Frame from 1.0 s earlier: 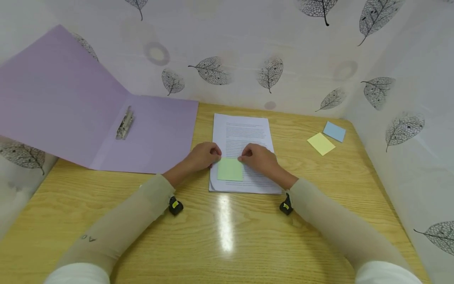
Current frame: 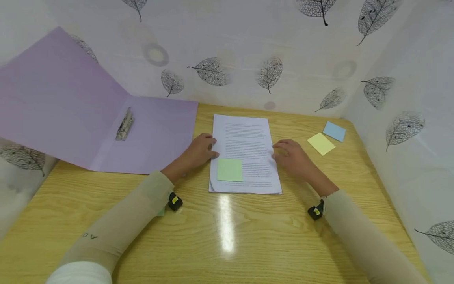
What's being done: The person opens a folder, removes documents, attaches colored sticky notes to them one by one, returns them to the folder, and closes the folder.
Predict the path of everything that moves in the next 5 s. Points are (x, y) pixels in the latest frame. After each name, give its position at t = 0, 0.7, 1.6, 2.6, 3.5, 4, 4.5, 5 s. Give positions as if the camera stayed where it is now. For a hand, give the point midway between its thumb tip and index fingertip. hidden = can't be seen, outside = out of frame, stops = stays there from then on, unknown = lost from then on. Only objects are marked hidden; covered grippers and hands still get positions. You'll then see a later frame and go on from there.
yellow sticky note pad: (321, 144) (318, 142) (289, 145) (242, 153) (244, 158) (241, 157) (235, 150) (225, 147)
single yellow sticky note: hidden hidden hidden hidden hidden hidden (250, 142) (258, 134)
right hand: (274, 151) (319, 139) (298, 135) (241, 154) (246, 148) (247, 149) (256, 141) (269, 134)

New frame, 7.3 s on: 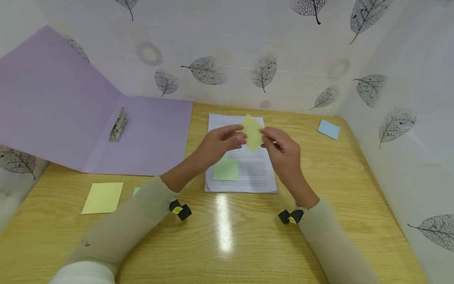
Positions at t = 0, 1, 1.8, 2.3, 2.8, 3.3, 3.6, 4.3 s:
single yellow sticky note: (252, 133) (255, 149) (251, 148) stops
left hand: (242, 132) (247, 139) (243, 138) (241, 138) (240, 138) (241, 137) (238, 136) (246, 157)

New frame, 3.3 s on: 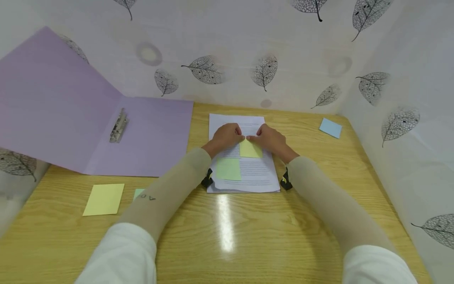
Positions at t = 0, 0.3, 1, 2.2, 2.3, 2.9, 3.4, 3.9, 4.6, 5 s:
left hand: (242, 137) (239, 136) (247, 157) (241, 159) (237, 154) (192, 137) (135, 135) (121, 140) (184, 145) (212, 161)
right hand: (254, 137) (261, 138) (263, 137) (269, 134) (272, 135) (264, 153) (262, 153) unknown

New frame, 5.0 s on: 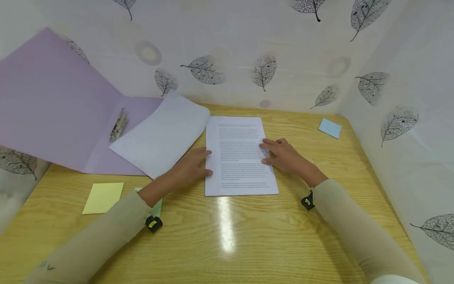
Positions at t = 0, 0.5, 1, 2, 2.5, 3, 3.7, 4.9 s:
blue sticky note pad: (330, 128) (330, 128) (328, 126) (314, 137) (260, 154) (244, 148) (241, 148) (246, 159)
left hand: (211, 161) (209, 164) (209, 164) (209, 162) (239, 143) (235, 137) (233, 136) (241, 146)
right hand: (261, 153) (283, 135) (328, 123) (320, 127) (264, 140) (252, 141) (244, 153) (248, 144)

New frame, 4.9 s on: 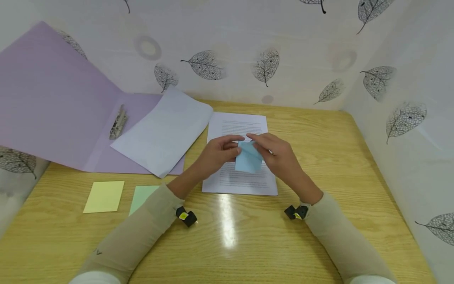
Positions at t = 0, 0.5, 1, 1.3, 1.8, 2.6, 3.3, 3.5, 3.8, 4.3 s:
blue sticky note pad: (248, 158) (245, 152) (239, 146) (236, 143) (214, 140) (61, 184) (65, 191) stops
single blue sticky note: hidden (255, 145) (255, 137) (256, 133) (269, 126) (262, 127) (259, 129) (257, 130) (251, 133) (248, 135)
left hand: (243, 144) (237, 140) (230, 134) (226, 131) (201, 128) (47, 164) (60, 165) (107, 155) (202, 145) (243, 131)
right hand: (251, 142) (257, 137) (262, 134) (266, 131) (280, 125) (272, 126) (270, 128) (268, 128) (263, 131) (251, 145)

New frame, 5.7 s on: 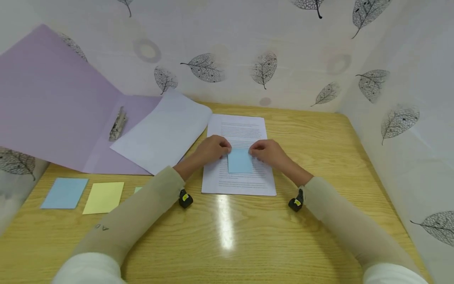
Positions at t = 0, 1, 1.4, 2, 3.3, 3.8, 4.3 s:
left hand: (230, 150) (231, 149) (227, 147) (148, 125) (129, 132) (156, 127) (197, 139)
right hand: (250, 152) (245, 148) (260, 146) stops

